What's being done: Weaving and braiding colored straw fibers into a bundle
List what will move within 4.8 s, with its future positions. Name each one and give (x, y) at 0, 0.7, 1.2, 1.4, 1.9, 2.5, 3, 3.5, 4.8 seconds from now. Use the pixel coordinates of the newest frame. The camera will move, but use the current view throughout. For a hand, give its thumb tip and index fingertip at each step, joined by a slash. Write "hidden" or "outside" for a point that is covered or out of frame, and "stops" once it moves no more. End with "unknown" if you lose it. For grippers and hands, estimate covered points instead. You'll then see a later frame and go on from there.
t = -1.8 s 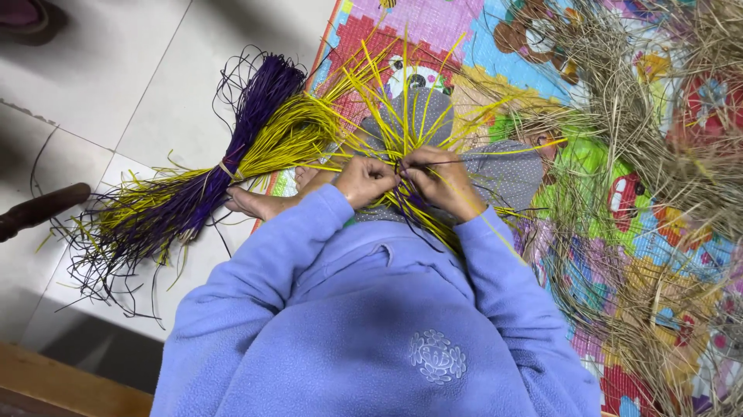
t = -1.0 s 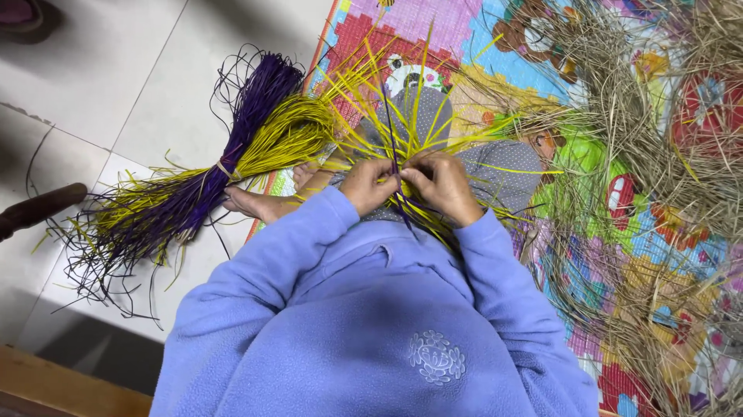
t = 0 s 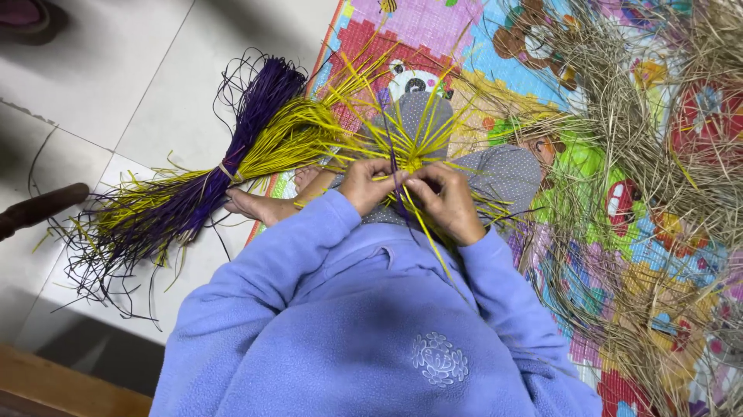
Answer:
left hand: (402, 177)/(398, 180) (384, 143)/(377, 140) (270, 33)/(258, 60) (318, 127)/(317, 132) (368, 179)/(366, 178) (360, 160)/(358, 173) (366, 188)/(367, 188) (362, 171)/(366, 171) (399, 182)/(396, 183)
right hand: (408, 186)/(414, 185) (405, 219)/(407, 204) (409, 225)/(399, 198) (405, 224)/(403, 209) (402, 223)/(404, 211) (404, 222)/(405, 212) (406, 220)/(408, 211) (405, 219)/(406, 215) (409, 187)/(408, 179)

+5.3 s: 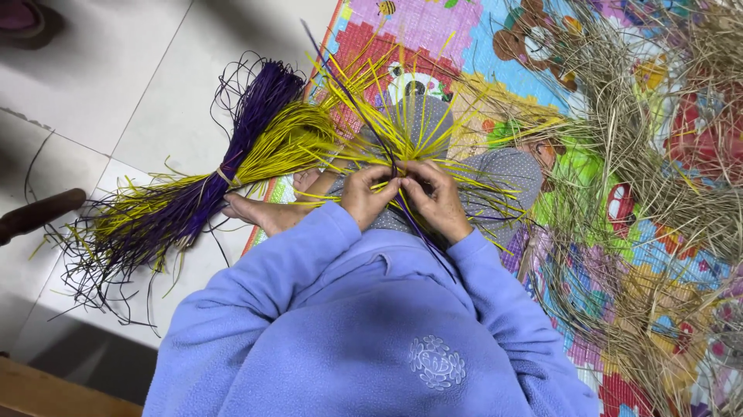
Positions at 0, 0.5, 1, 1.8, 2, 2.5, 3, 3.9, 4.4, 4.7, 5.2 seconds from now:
left hand: (398, 184)/(396, 176) (398, 178)/(390, 176) (399, 183)/(396, 183) (385, 194)/(387, 190) (384, 194)/(385, 194) (388, 195)/(390, 193) (386, 195)/(389, 192) (383, 195)/(386, 194) (378, 190)/(385, 193) (376, 187)/(383, 195) (380, 187)/(389, 193)
right hand: (404, 182)/(398, 166) (430, 171)/(436, 166) (372, 216)/(361, 206) (353, 238)/(343, 231) (395, 212)/(389, 205) (399, 206)/(404, 205) (537, 159)/(485, 183) (397, 187)/(394, 183) (397, 188)/(396, 184) (398, 189)/(396, 185) (402, 192)/(398, 192)

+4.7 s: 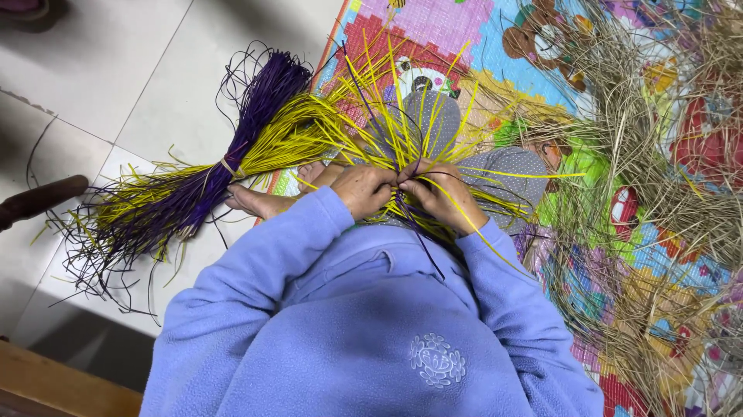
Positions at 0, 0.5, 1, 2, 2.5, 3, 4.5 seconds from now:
yellow and purple woven straw piece: (402, 181) (403, 182) (407, 177) (407, 172) (407, 176) (409, 169) (418, 172)
left hand: (382, 185)/(389, 193) (386, 185)/(395, 191) (397, 194)/(392, 195) (390, 184)/(396, 183) (396, 190)/(397, 189) (395, 182)/(398, 182) (406, 178)/(400, 183)
right hand: (404, 187)/(403, 183) (409, 191)/(405, 190) (404, 180)/(406, 176) (408, 191)/(406, 192) (409, 180)/(413, 177) (417, 191)/(409, 188) outside/(697, 364)

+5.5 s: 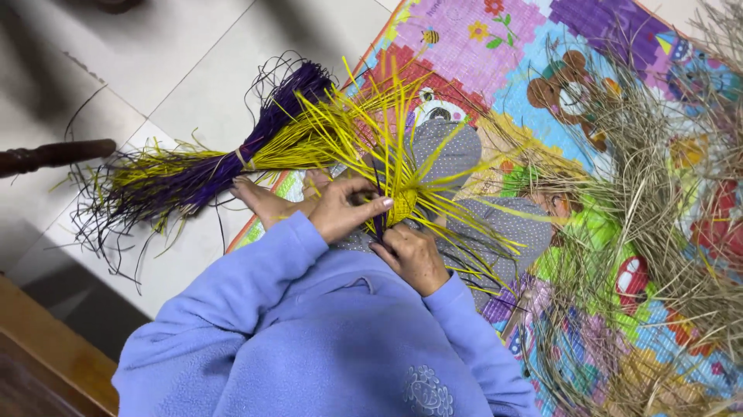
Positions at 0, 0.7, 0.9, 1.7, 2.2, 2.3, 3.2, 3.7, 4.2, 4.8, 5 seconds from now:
yellow and purple woven straw piece: (401, 205) (404, 206) (399, 203) (386, 187) (365, 194) (363, 191) (366, 187) (372, 191) (367, 187) (361, 186) (357, 186)
left hand: (389, 206)/(382, 198) (405, 220)/(399, 201) (402, 219)/(396, 202) (371, 196)/(376, 188) (356, 187)/(349, 197) (355, 184)/(348, 197) (335, 178)/(344, 183) (355, 198)/(357, 196) stops
right hand: (373, 247)/(392, 252) (407, 224)/(412, 209) (401, 220)/(401, 207) (399, 196)/(408, 191) (312, 223)/(300, 209) (307, 225)/(292, 207) (364, 208)/(366, 219) (358, 210)/(360, 220) (379, 210)/(377, 216) (352, 195)/(346, 179) (350, 191)/(353, 188)

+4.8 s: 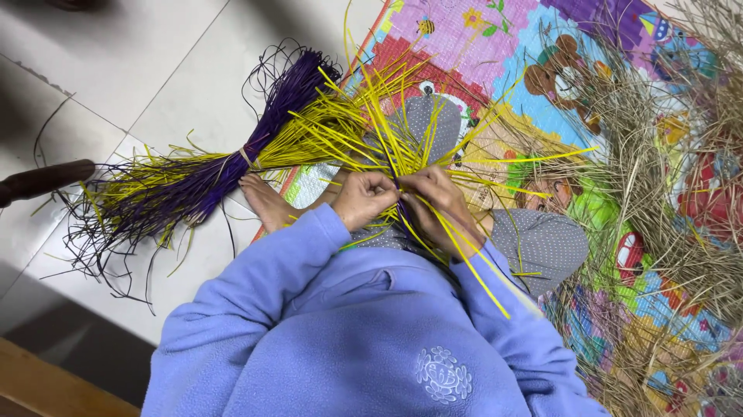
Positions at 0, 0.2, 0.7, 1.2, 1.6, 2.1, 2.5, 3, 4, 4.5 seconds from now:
left hand: (394, 198)/(395, 193) (393, 198)/(395, 194) (395, 201)/(395, 196) (400, 195)/(396, 198) (396, 197)/(395, 199) (405, 193)/(405, 196) (399, 189)/(400, 192) (404, 189)/(402, 191) (407, 189)/(398, 193) (411, 194)/(402, 188)
right hand: (405, 197)/(398, 182) (403, 193)/(405, 190) (408, 195)/(399, 194) (409, 187)/(406, 181) (411, 195)/(404, 194) (409, 188)/(403, 178) (416, 200)/(410, 198) (414, 185)/(415, 182) (424, 231)/(425, 230) (415, 199)/(409, 189)

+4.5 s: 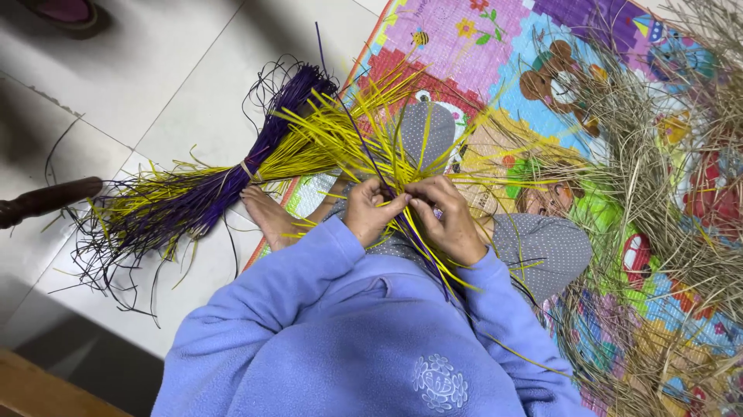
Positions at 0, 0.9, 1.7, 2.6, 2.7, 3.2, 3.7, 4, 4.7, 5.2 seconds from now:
left hand: (410, 197)/(401, 191) (405, 191)/(395, 192) (392, 205)/(391, 207) (384, 200)/(387, 199) (382, 198)/(388, 196) (391, 205)/(394, 203) (392, 203)/(395, 199) (392, 208)/(391, 208) (396, 202)/(396, 204) (397, 197)/(396, 201)
right hand: (412, 201)/(406, 191) (431, 193)/(430, 188) (364, 256)/(351, 246) (400, 197)/(397, 191) (400, 198)/(398, 192) (402, 198)/(401, 193) (408, 200)/(399, 199) (404, 190)/(403, 189) (410, 199)/(404, 199) (406, 192)/(403, 185)

